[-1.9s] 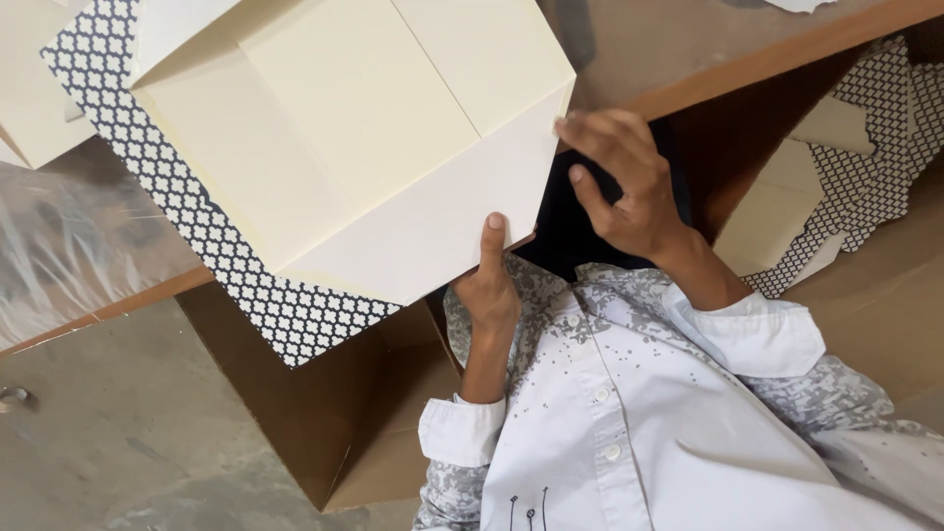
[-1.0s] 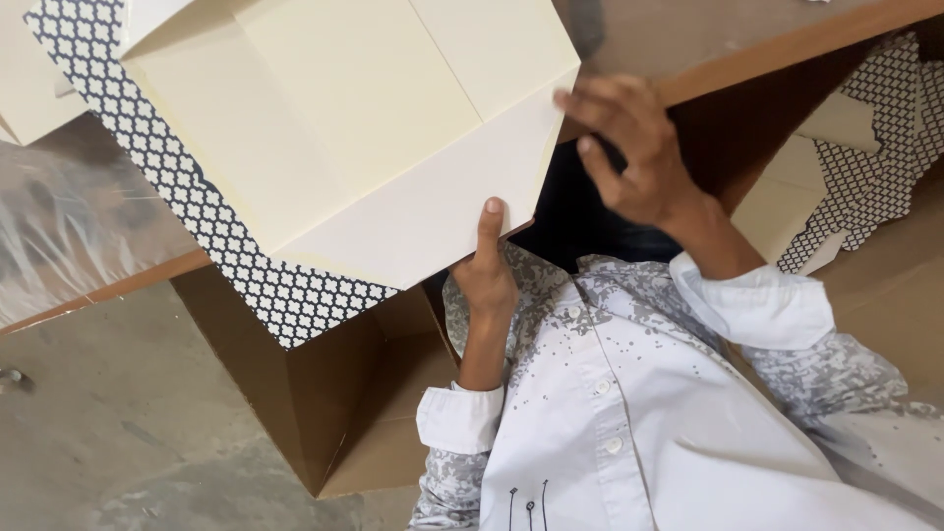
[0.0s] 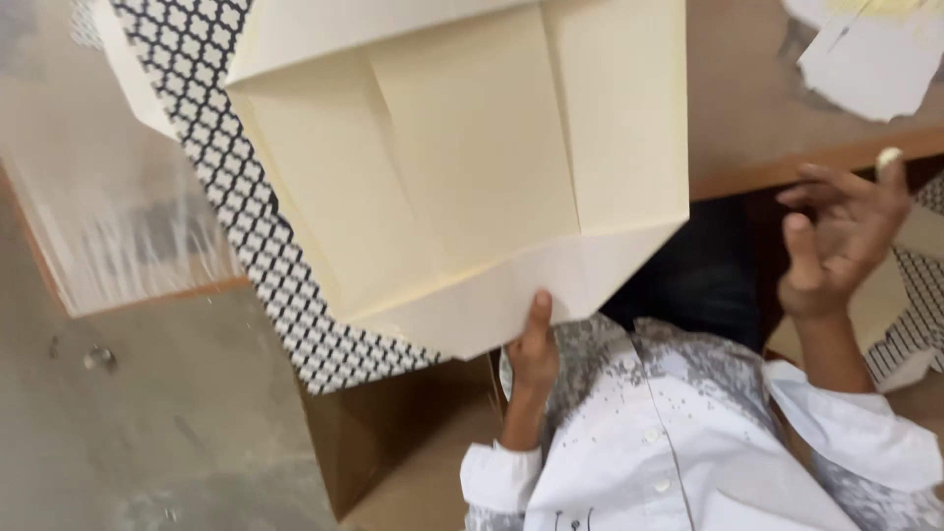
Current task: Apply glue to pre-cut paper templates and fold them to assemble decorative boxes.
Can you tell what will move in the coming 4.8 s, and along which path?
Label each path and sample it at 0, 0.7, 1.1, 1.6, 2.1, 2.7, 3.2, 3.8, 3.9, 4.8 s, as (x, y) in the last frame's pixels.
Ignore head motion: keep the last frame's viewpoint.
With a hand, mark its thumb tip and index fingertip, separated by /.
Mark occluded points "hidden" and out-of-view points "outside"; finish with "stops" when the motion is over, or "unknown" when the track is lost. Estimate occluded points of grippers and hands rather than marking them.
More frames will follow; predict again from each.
cream paper box template with black-and-white patterned flap: (435, 155) (312, 112) hidden hidden hidden hidden hidden hidden hidden hidden
cream paper box template with black-and-white patterned flap: hidden outside (286, 36) (474, 167) (472, 169) (475, 159) (436, 137) (457, 122) (455, 112) (437, 132)
left hand: (542, 296)/(538, 274) outside (361, 75)/(347, 95) (557, 193)/(552, 191) (562, 200)/(557, 204) (565, 195)/(556, 196) (535, 174)/(533, 182) (548, 147)/(553, 125) (549, 142)/(552, 117) (542, 123)/(550, 97)
right hand: (792, 225)/(884, 170) (742, 227)/(810, 170) (774, 165)/(836, 98) (829, 64)/(891, 5) (829, 36)/outside (825, 57)/(856, 23) (840, 103)/(832, 61) (670, 218)/(665, 158) (658, 227)/(652, 168) (623, 281)/(599, 263)

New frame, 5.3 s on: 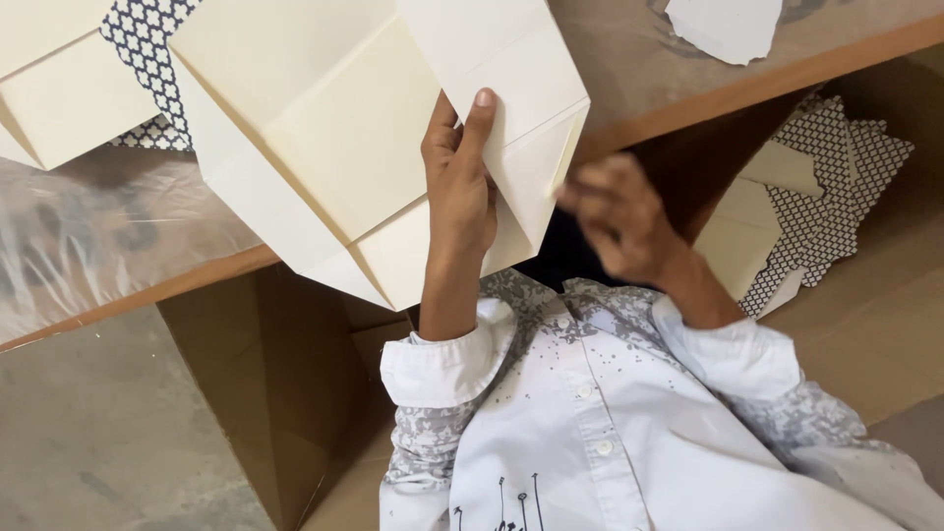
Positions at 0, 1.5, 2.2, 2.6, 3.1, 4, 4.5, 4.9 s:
cream paper box template with black-and-white patterned flap: (366, 111) (389, 86) (444, 108) (437, 83) (443, 85) (437, 71) (427, 81) (431, 83)
left hand: (486, 97)/(488, 68) (501, 67)/(483, 27) (511, 277)/(529, 254) (494, 232)/(498, 210) (498, 235)/(509, 217) (488, 225)/(499, 205) (481, 214)/(486, 195) (487, 217)/(495, 197)
right hand: (590, 207)/(565, 182) (600, 218)/(690, 154) (648, 114)/(722, 25) (650, 128)/(681, 64) (654, 124)/(667, 73) (616, 192)/(607, 161) (586, 239)/(556, 223) (607, 196)/(582, 172)

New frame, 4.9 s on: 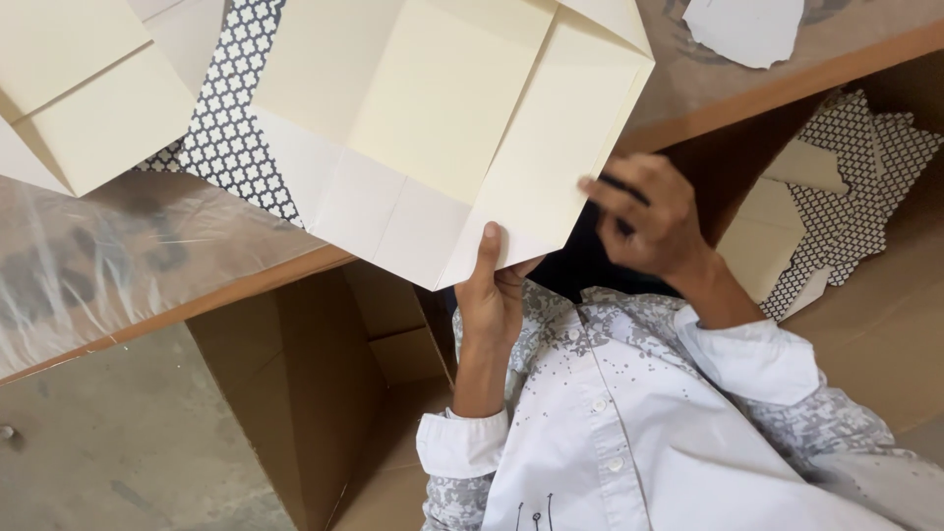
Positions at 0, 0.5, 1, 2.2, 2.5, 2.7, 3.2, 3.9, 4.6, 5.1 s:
cream paper box template with black-and-white patterned flap: (431, 96) (468, 111) (449, 122) (358, 246) (288, 280) (299, 204) (408, 94) (498, 52) (494, 43) (471, 64)
left hand: (489, 228)/(497, 207) (514, 231)/(519, 213) (534, 194)/(538, 182) (418, 269)/(431, 253) (379, 299)/(382, 280) (379, 300)/(382, 286) (516, 212)/(523, 204) (588, 222)/(583, 208) (589, 206)/(576, 192) (570, 207)/(573, 121)
right hand: (610, 205)/(584, 182) (656, 126)/(649, 93) (633, 222)/(635, 190) unknown

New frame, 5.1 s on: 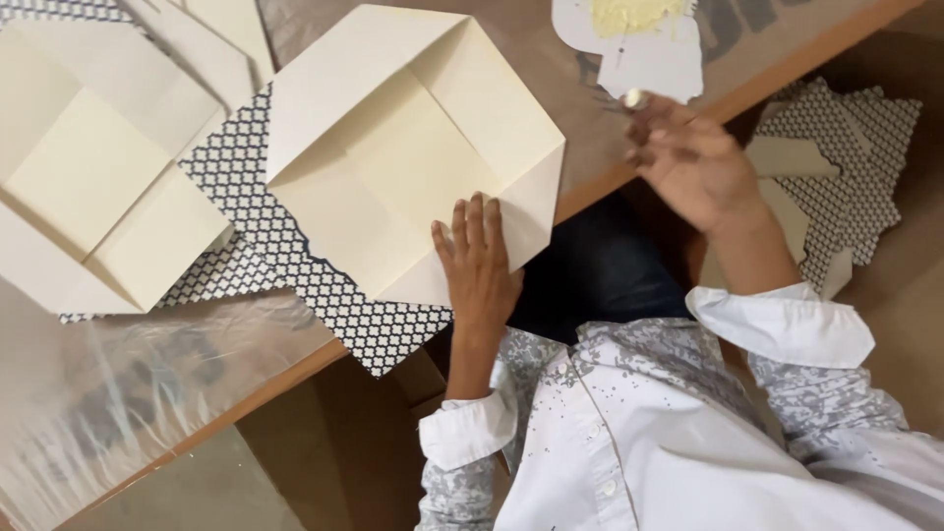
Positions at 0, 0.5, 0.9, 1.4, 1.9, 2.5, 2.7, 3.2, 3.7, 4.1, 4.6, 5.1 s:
cream paper box template with black-and-white patterned flap: (391, 174) (391, 168) (390, 170) (387, 172) (379, 173) (373, 176) (376, 175) (381, 235) (379, 217) (408, 229) (406, 230) (399, 233)
left hand: (517, 270)/(491, 200) (521, 273)/(492, 213) (523, 273)/(494, 213) (520, 271)/(487, 212) (512, 271)/(481, 214) (511, 264)/(479, 209) (514, 260)/(479, 204) (489, 249)/(443, 245) (472, 223)/(455, 236) (487, 205)/(495, 224) (495, 210)/(505, 219) (478, 204)/(491, 213)
right hand: (660, 134)/(641, 105) (584, 176)/(574, 132) (575, 173)/(568, 131) (576, 201)/(560, 168) (579, 202)/(567, 154) (580, 260)/(560, 227) (580, 232)/(581, 172) (618, 206)/(618, 148) (595, 220)/(598, 166) (573, 234)/(567, 182) (568, 200)/(550, 168) (568, 259)/(541, 253)

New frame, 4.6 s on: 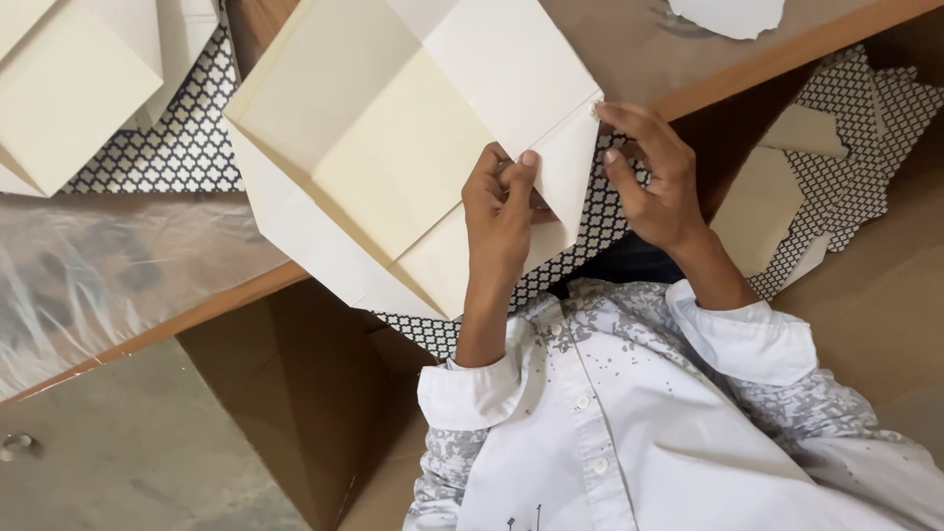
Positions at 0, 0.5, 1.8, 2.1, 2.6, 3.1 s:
cream paper box template with black-and-white patterned flap: (416, 159) (408, 163) (406, 174) (403, 170) (397, 168) (395, 165)
left hand: (526, 151)/(534, 163) (508, 140)/(519, 154) (509, 154)/(518, 162) (511, 155)/(519, 164) (506, 155)/(516, 157) (486, 136)/(499, 137)
right hand: (611, 151)/(600, 109) (595, 220)/(571, 209) (608, 197)/(567, 184) (612, 160)/(570, 144) (612, 161)/(569, 153) (591, 199)/(598, 133)

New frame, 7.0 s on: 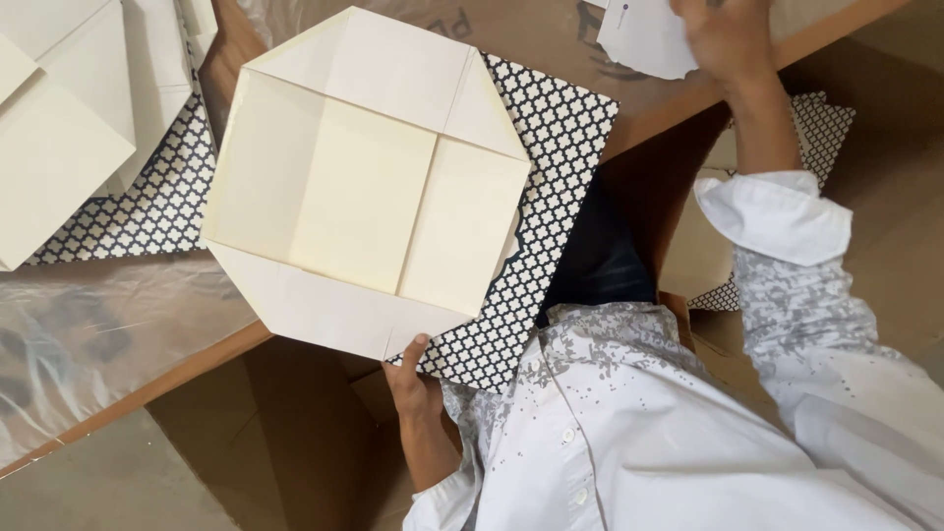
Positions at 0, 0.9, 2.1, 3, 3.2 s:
cream paper box template with black-and-white patterned flap: (395, 207) (406, 190) (409, 168) stops
left hand: (423, 339)/(394, 315) (480, 336)/(493, 317) (443, 290)/(467, 278) stops

